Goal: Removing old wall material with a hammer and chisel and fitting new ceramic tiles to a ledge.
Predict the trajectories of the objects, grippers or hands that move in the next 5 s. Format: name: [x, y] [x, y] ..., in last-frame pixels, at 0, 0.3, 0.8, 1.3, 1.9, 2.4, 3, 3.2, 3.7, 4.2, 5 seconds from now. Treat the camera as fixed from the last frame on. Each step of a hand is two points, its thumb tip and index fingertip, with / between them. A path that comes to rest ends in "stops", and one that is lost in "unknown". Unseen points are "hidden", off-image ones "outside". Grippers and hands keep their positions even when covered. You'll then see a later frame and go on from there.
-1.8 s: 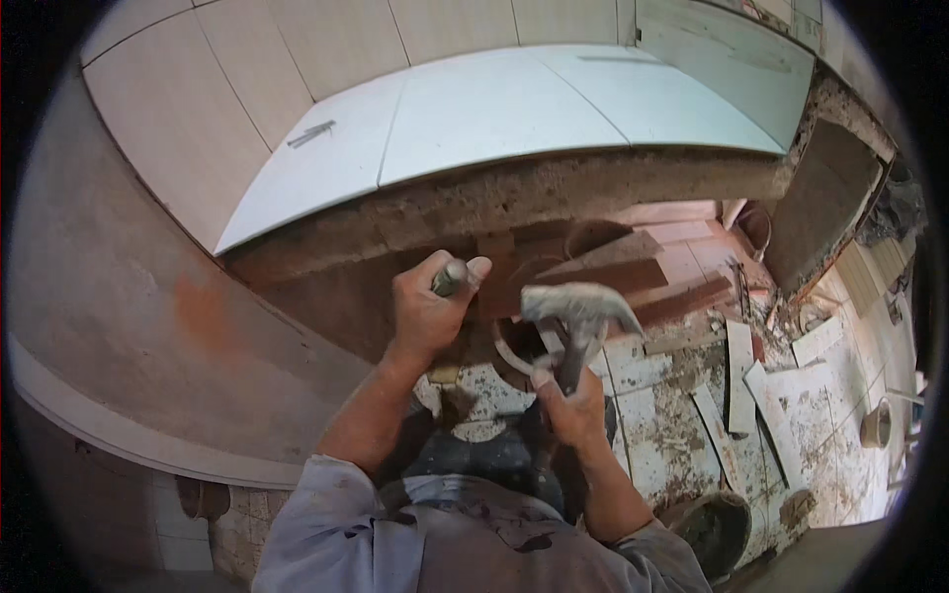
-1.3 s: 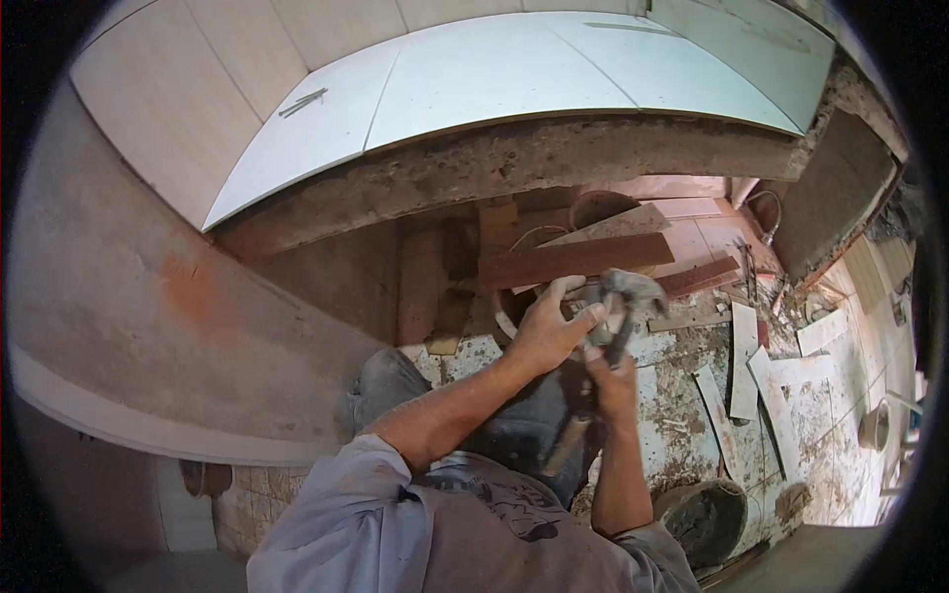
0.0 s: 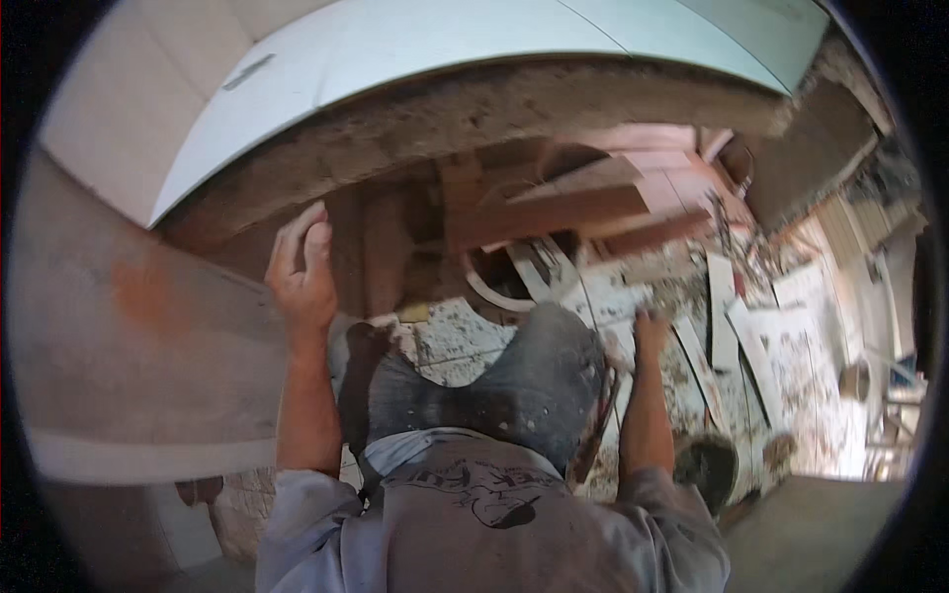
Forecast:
long cream tile strip with terracotta back: [546, 215] [546, 215] [545, 209] [572, 225] [458, 303] [368, 319] [300, 286] [216, 277] [224, 226] [228, 189] [286, 143]
left hand: [326, 235]/[313, 211] [394, 349]/[392, 331] [374, 403]/[361, 383] [413, 369]/[403, 356] [449, 317]/[451, 274] [404, 310]/[403, 280] [327, 289]/[355, 258] [284, 266]/[316, 242] [241, 228]/[288, 215] [237, 220]/[283, 218] [231, 223]/[273, 232]
right hand: [639, 314]/[646, 315] [580, 258]/[593, 237] [541, 226]/[537, 199] [562, 247]/[566, 223] [493, 374]/[501, 305] [568, 378]/[600, 356] [638, 321]/[642, 307] [667, 240]/[672, 229] [621, 146]/[637, 136] [588, 103]/[618, 105] [567, 107]/[618, 90]

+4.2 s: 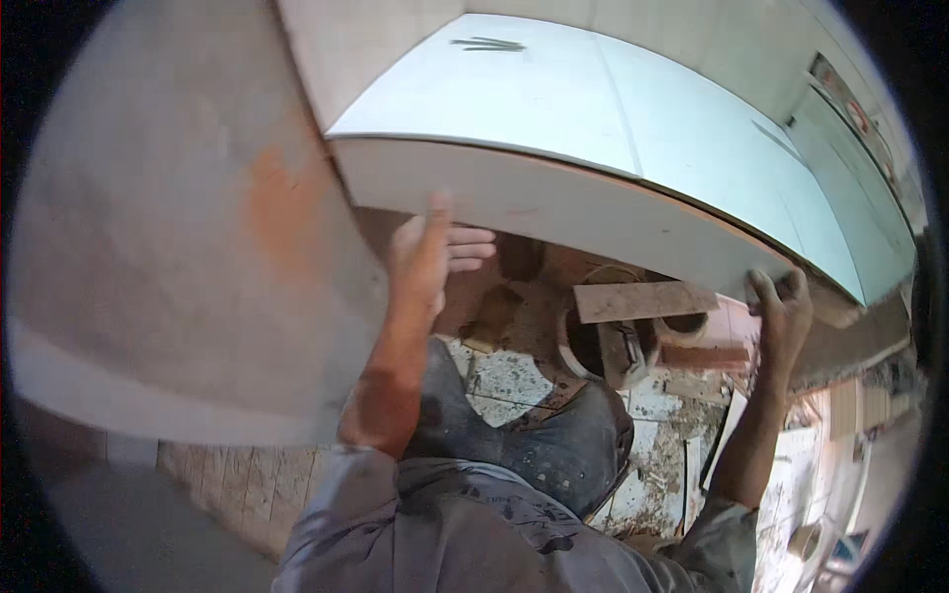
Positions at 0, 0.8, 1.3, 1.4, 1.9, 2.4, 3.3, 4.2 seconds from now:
long cream tile strip with terracotta back: [586, 211] [603, 216] [593, 211] [574, 213] [585, 209] [573, 208] [600, 212] [631, 228]
left hand: [441, 195]/[468, 215] [429, 192]/[453, 223] [431, 195]/[461, 224] [427, 193]/[462, 221] [435, 188]/[465, 220] [437, 194]/[465, 225] [429, 189]/[460, 220] [456, 226]/[459, 209]
right hand: [759, 271]/[772, 279] [747, 268]/[776, 268] [755, 261]/[780, 260] [750, 273]/[773, 268] [723, 269]/[710, 280] [724, 269]/[710, 277] [724, 265]/[707, 277] [731, 284]/[720, 271]

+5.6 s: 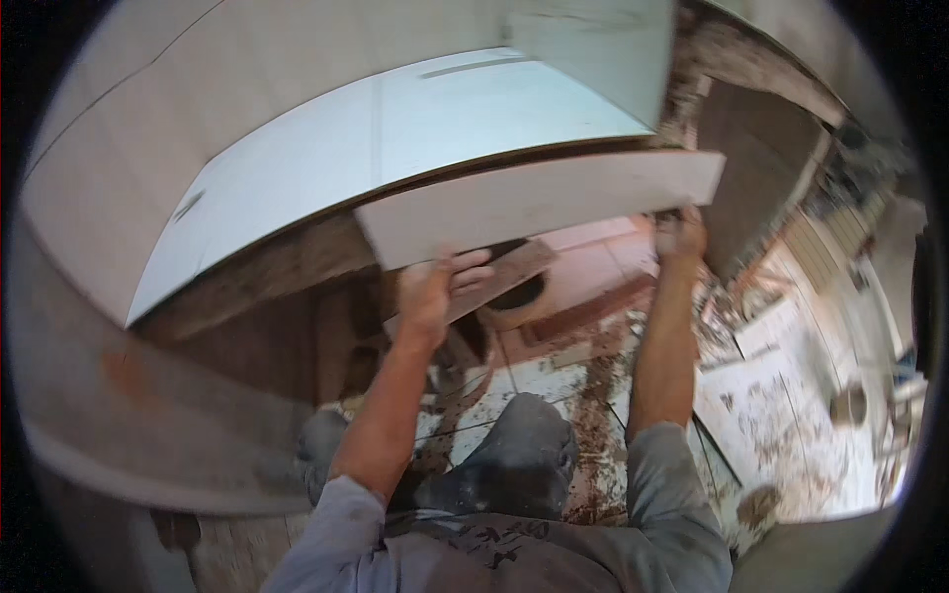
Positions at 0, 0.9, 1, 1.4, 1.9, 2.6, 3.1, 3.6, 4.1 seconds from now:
long cream tile strip with terracotta back: [546, 197] [557, 184] [553, 184] [551, 188] [566, 217] [552, 240] [547, 236] [543, 232] [509, 229]
left hand: [444, 246]/[467, 247] [425, 224]/[454, 237] [424, 225]/[454, 238] [431, 225]/[467, 244] [439, 242]/[470, 264] [443, 240]/[464, 295] [438, 227]/[453, 241] [514, 201]/[555, 138] [523, 192]/[584, 140]
right hand: [681, 199]/[681, 188] [691, 158]/[673, 170] [691, 158]/[673, 169] [664, 158]/[649, 171] [608, 180]/[589, 198] [625, 193]/[573, 201] [617, 203]/[569, 208] [612, 207]/[572, 215] [614, 198]/[570, 200]

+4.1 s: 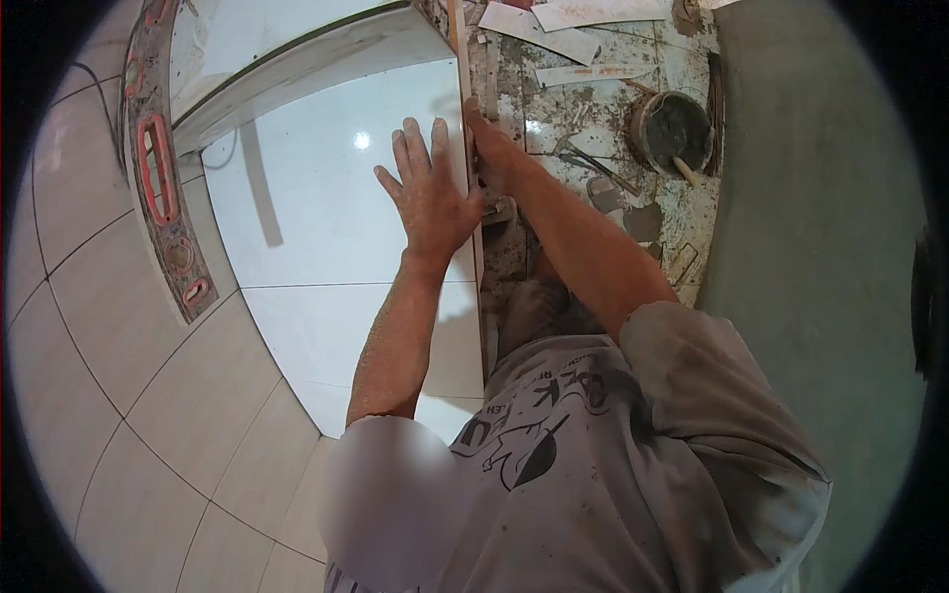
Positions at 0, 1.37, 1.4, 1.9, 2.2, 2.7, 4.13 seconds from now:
long cream tile strip with terracotta back: [474, 185] [474, 125] [474, 125] [509, 137] [532, 141] [545, 134] [425, 182]
left hand: [473, 182]/[442, 123] [471, 193]/[423, 138] [471, 192]/[423, 139] [449, 190]/[418, 146] [452, 180]/[423, 141] [455, 182]/[416, 141] [444, 174]/[413, 145]
right hand: [472, 100]/[439, 121] [456, 116]/[445, 125] [457, 115]/[444, 125] [498, 140]/[485, 145] [528, 149]/[505, 153] [537, 142]/[525, 138] [422, 188]/[438, 177]

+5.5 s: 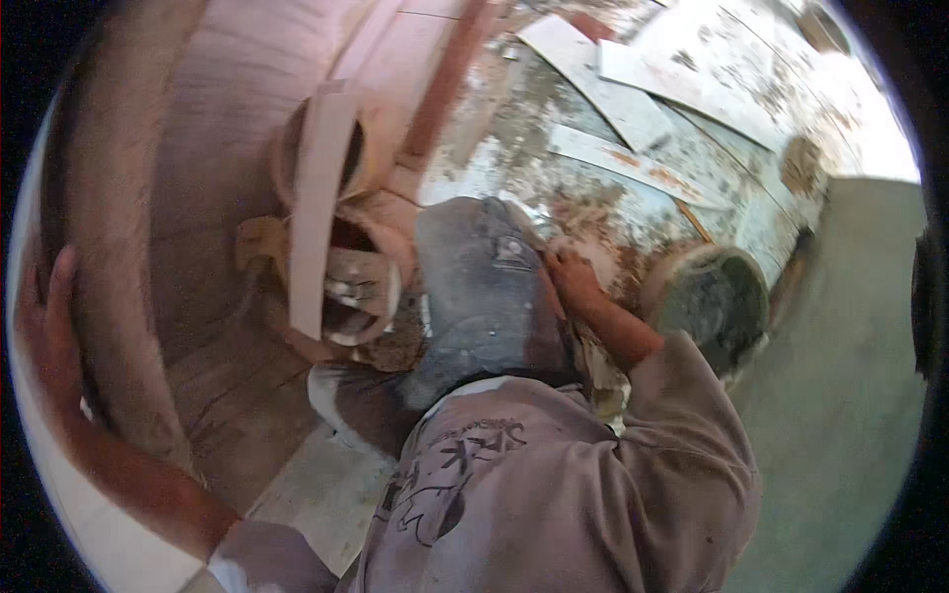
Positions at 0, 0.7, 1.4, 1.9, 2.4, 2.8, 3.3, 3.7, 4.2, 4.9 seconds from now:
claw hammer: hidden hidden [619, 309] hidden hidden hidden hidden [724, 586] [678, 548] hidden
right hand: [556, 275]/[555, 254] [554, 242]/[560, 231] [612, 213]/[622, 199] [338, 589]/[393, 525] unknown

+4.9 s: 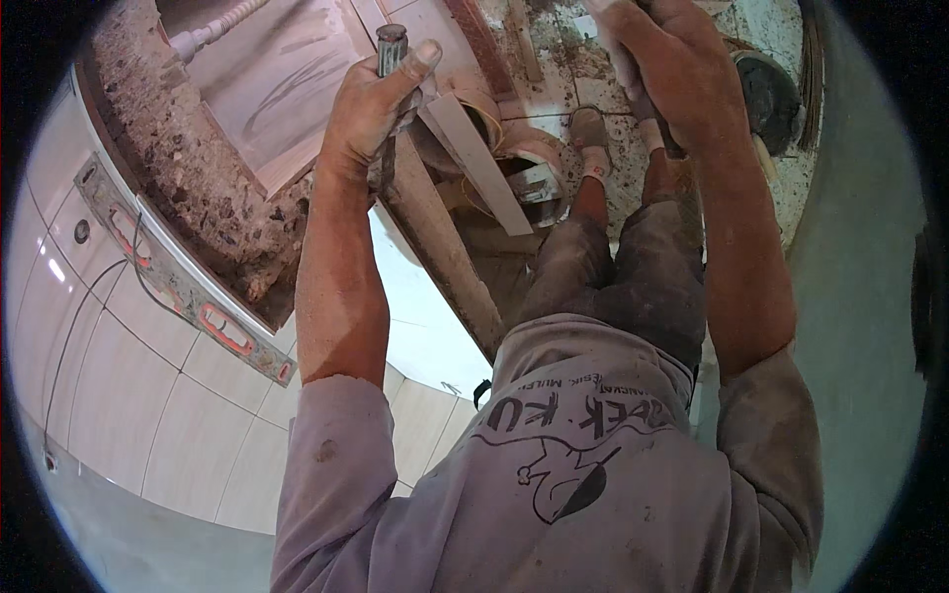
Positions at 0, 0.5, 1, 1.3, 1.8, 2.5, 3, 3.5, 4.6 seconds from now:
claw hammer: [641, 74] [575, 35] [608, 45] [625, 59] [504, 22] [534, 52] [657, 97] [578, 88] [575, 87]
steel chisel with ribbed grip: [387, 107] [383, 102] [389, 114] [392, 119] [395, 127] [417, 138] [422, 142] [424, 149] [428, 149]
left hand: [433, 50]/[419, 94] [427, 45]/[417, 86] [443, 62]/[424, 97] [445, 69]/[430, 95] [443, 68]/[425, 104] [478, 93]/[454, 117] [488, 111]/[468, 124] [480, 116]/[463, 127] [500, 123]/[477, 130]
right hand: outside/[598, 12] outside outside outside [517, 21]/[537, 34] [538, 55]/[541, 54] [579, 35]/[595, 11] [555, 97]/[567, 85] [568, 104]/[569, 91]

